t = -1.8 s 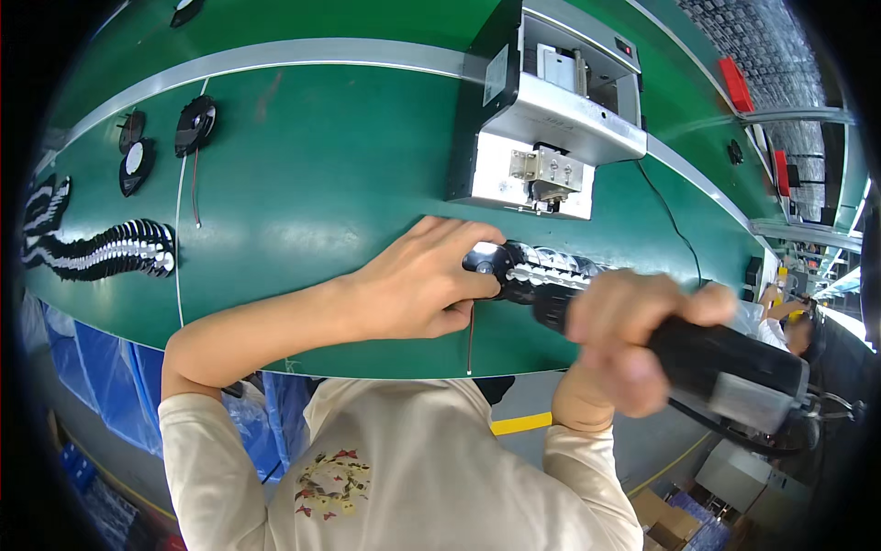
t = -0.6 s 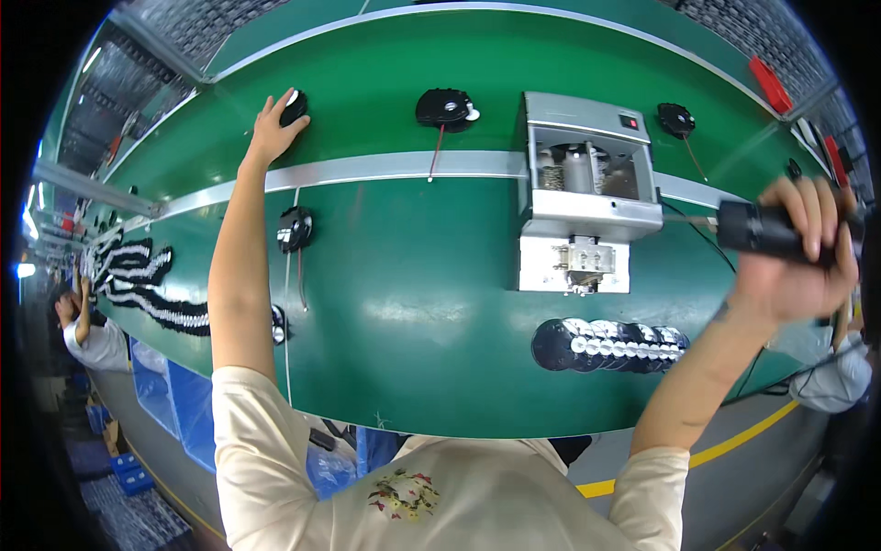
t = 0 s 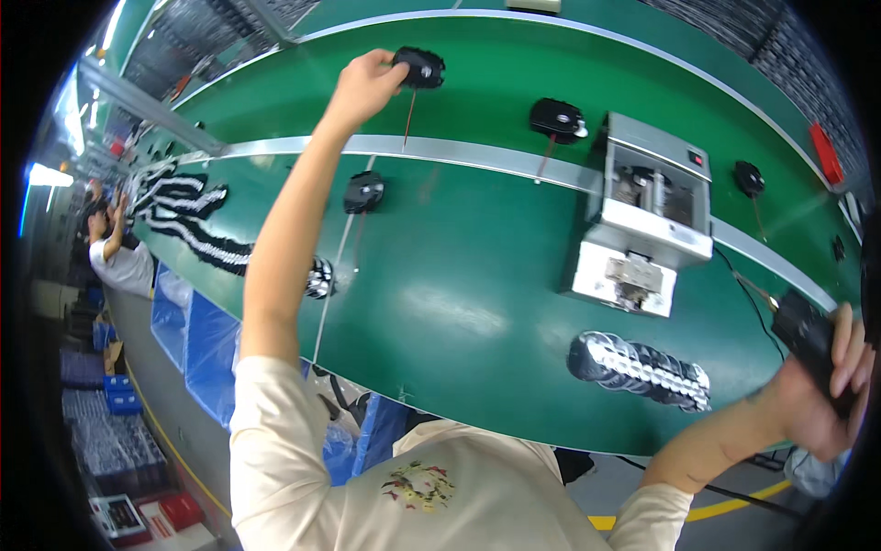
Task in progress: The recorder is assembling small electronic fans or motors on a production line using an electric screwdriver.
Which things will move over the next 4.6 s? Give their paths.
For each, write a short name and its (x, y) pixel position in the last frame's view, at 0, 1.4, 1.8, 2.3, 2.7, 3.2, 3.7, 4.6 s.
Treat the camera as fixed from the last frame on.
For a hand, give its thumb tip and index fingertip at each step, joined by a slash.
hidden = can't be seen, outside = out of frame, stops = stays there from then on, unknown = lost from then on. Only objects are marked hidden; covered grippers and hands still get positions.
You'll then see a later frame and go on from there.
black electric screwdriver: (823, 355) (781, 381) (761, 369) (742, 297) (722, 335) (705, 359) (701, 358) (710, 347)
black blower fan with wire: (418, 67) (619, 348) (617, 347) (588, 336) (576, 332) stops
left hand: (405, 69)/(398, 63) (568, 377)/(588, 370) (574, 382)/(589, 374) (556, 379)/(573, 373) (561, 380)/(578, 375) (565, 380)/(573, 374) (564, 377)/(573, 372) (561, 374)/(578, 369)

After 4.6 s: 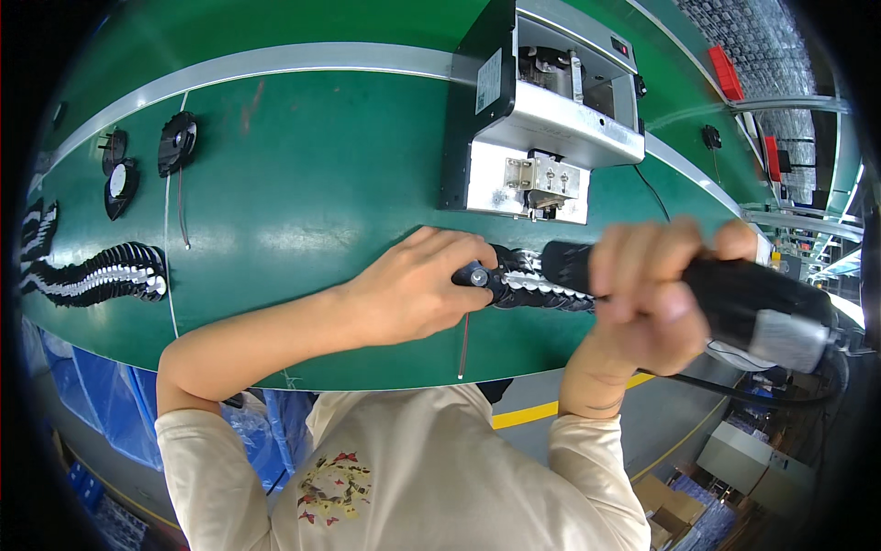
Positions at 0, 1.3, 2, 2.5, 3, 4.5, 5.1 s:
black electric screwdriver: (695, 293) (630, 375) (708, 348) (716, 346) (723, 343) (707, 303) (650, 317)
black blower fan with wire: (478, 275) (478, 277) (309, 152) outside outside hidden hidden
black blower fan with wire: (178, 142) (178, 142) (178, 142) (256, 172) (479, 266) (486, 284) (484, 283)
left hand: (462, 307)/(481, 298) (460, 314)/(480, 300) (292, 178)/(308, 129) (251, 212)/(252, 178) (467, 304)/(494, 292) (469, 315)/(485, 306) (468, 315)/(484, 306)
right hand: (662, 297)/(725, 227) (545, 350)/(583, 349) (687, 366)/(757, 310) (675, 360)/(747, 312) (672, 359)/(750, 306) (668, 301)/(731, 236) (573, 303)/(635, 271)

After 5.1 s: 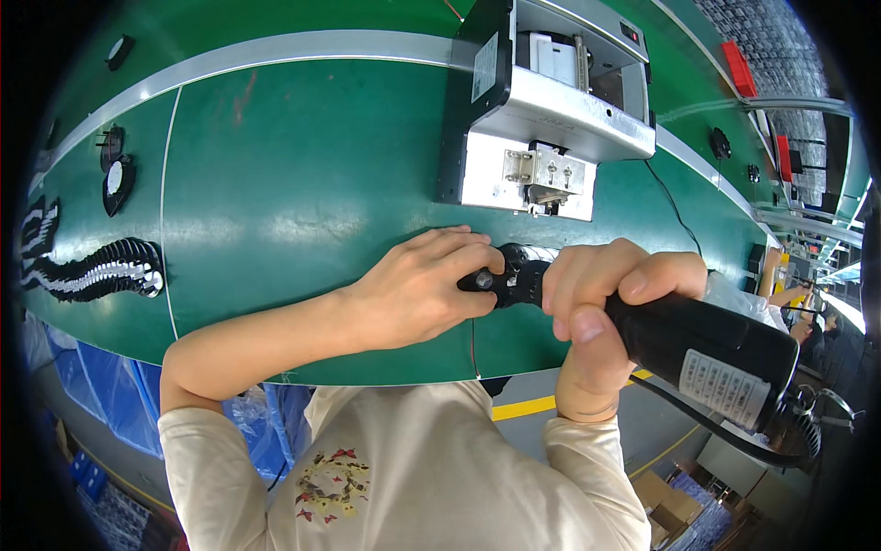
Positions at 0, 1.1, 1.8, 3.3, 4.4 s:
black electric screwdriver: (654, 328) (664, 363) (732, 306) (626, 390) (725, 344)
black blower fan with wire: (483, 278) (487, 279) (486, 280) (497, 280) outside
black blower fan with wire: (120, 51) (120, 51) (120, 51) hidden outside
left hand: (465, 311)/(482, 302) (470, 310)/(484, 302) (464, 311)/(488, 302) (469, 320)/(489, 305) (263, 5)/outside
right hand: (571, 309)/(640, 277) (620, 352)/(698, 305) (715, 293)/(785, 250) (541, 367)/(605, 351) (682, 352)/(754, 296)

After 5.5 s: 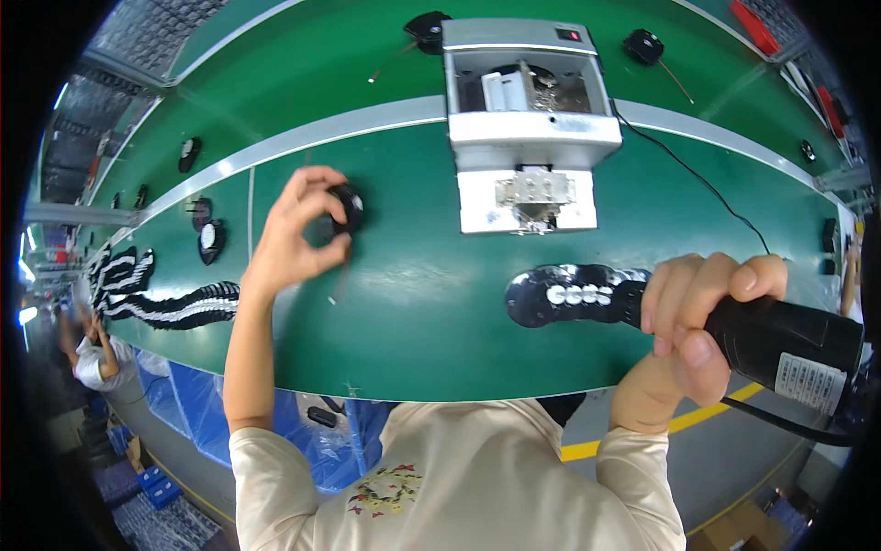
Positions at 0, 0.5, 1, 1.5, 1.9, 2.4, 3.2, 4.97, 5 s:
black electric screwdriver: (736, 333) (728, 333) (733, 330) (695, 200) (652, 184) (614, 296) (654, 172) (720, 337) (722, 333)
black blower fan with wire: (343, 209) (518, 300) (532, 299) (489, 295) (471, 290) (469, 289) (477, 297) (419, 26) (419, 26)
black blower fan with wire: (189, 153) (189, 153) (189, 153) (189, 153) (189, 153) (189, 153) (189, 153) (308, 93) (311, 92)
left hand: (346, 240)/(342, 221) (519, 336)/(532, 320) (529, 333)/(541, 318) (502, 328)/(513, 322) (503, 328)/(515, 324) (498, 331)/(517, 322) (504, 328)/(518, 322) (334, 114)/(316, 86) (332, 108)/(314, 83)
right hand: (685, 346)/(752, 269) (671, 359)/(743, 281) (704, 395)/(770, 272) (687, 189)/(693, 45) (610, 197)/(610, 86) (551, 306)/(606, 247) (631, 162)/(641, 46) (671, 344)/(753, 233) (670, 339)/(749, 231)

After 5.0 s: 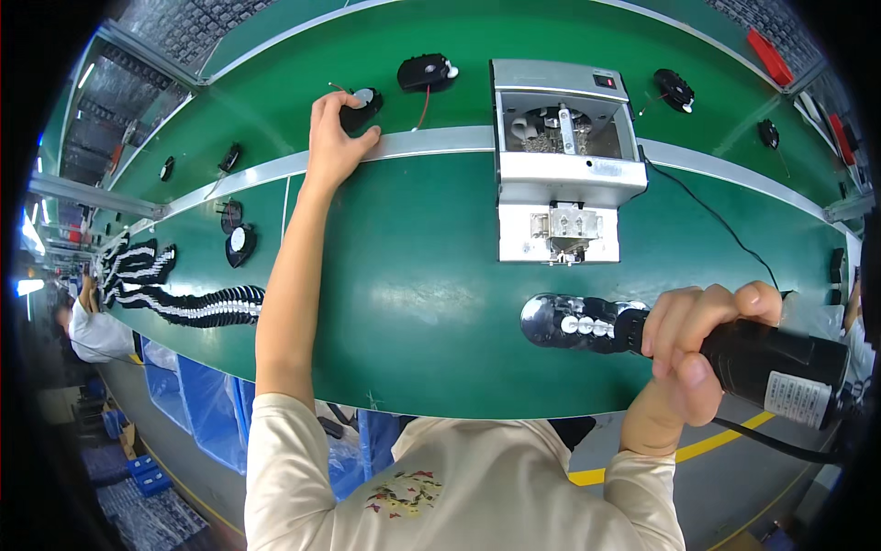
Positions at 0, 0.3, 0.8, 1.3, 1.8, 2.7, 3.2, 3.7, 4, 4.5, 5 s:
black electric screwdriver: (730, 355) (739, 355) (742, 351) (737, 360) (737, 356) (645, 319) (633, 336) (689, 251) (678, 240) (635, 364) (630, 403)
black blower fan with wire: (359, 109) (368, 113) (404, 234) (552, 318) (557, 320) (533, 325) (535, 326) stops
left hand: (375, 126)/(360, 100) (347, 113)/(349, 116) (384, 266)/(381, 244) (530, 356)/(548, 346) (541, 354)/(553, 346) (528, 358)/(544, 350) (530, 358)/(543, 351) (531, 355)/(545, 349) (531, 356)/(546, 348) (533, 359)/(542, 351) (524, 364)/(545, 353)
right hand: (687, 361)/(756, 271) (698, 360)/(760, 280) (683, 366)/(748, 286) (674, 380)/(743, 302) (700, 391)/(768, 291) (617, 329)/(658, 251) (564, 334)/(612, 296) (668, 245)/(706, 147) (643, 234)/(665, 142) (577, 362)/(640, 325) (553, 384)/(597, 355)

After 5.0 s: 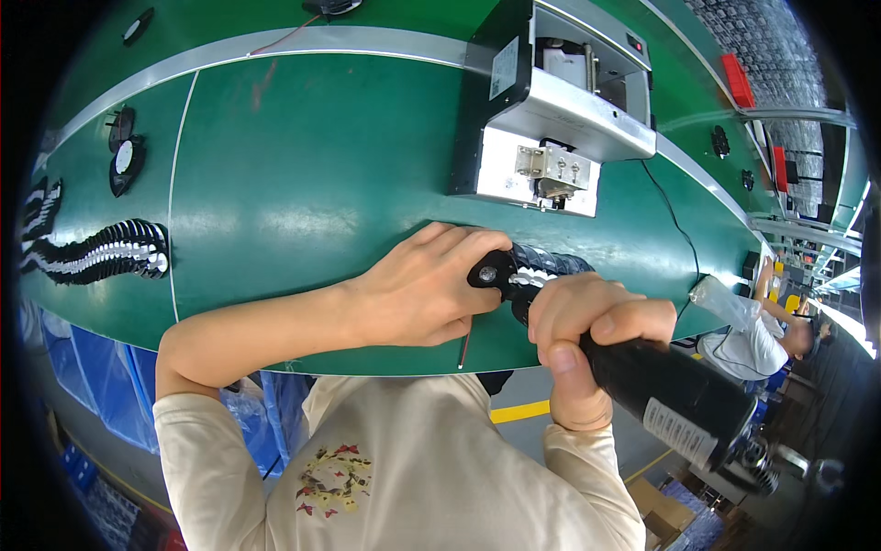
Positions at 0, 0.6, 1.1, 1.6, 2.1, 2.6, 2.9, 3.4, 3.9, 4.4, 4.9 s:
black electric screwdriver: (640, 375) (720, 345) (722, 348) (732, 337) (729, 342) (755, 310) (748, 233) (719, 265) (663, 277) (730, 256) (709, 260)
black blower fan with wire: (490, 273) (269, 51) outside stops
black blower fan with wire: (332, 6) (332, 6) outside (505, 274) (519, 271) (514, 270) (491, 262) (482, 263) stops
left hand: (465, 313)/(491, 302) (247, 104)/(281, 51) (358, 24)/outside (437, 304)/(454, 291) (473, 301)/(508, 292) (485, 298)/(493, 292) (466, 293)/(480, 287) stops
right hand: (541, 348)/(608, 322) (699, 350)/(769, 282) (687, 347)/(749, 299) (684, 340)/(754, 286) (694, 375)/(753, 294) (745, 344)/(809, 260) (733, 201)/(765, 116) (687, 272)/(736, 191) (569, 264)/(630, 222) (709, 256)/(766, 187) (677, 262)/(730, 192)

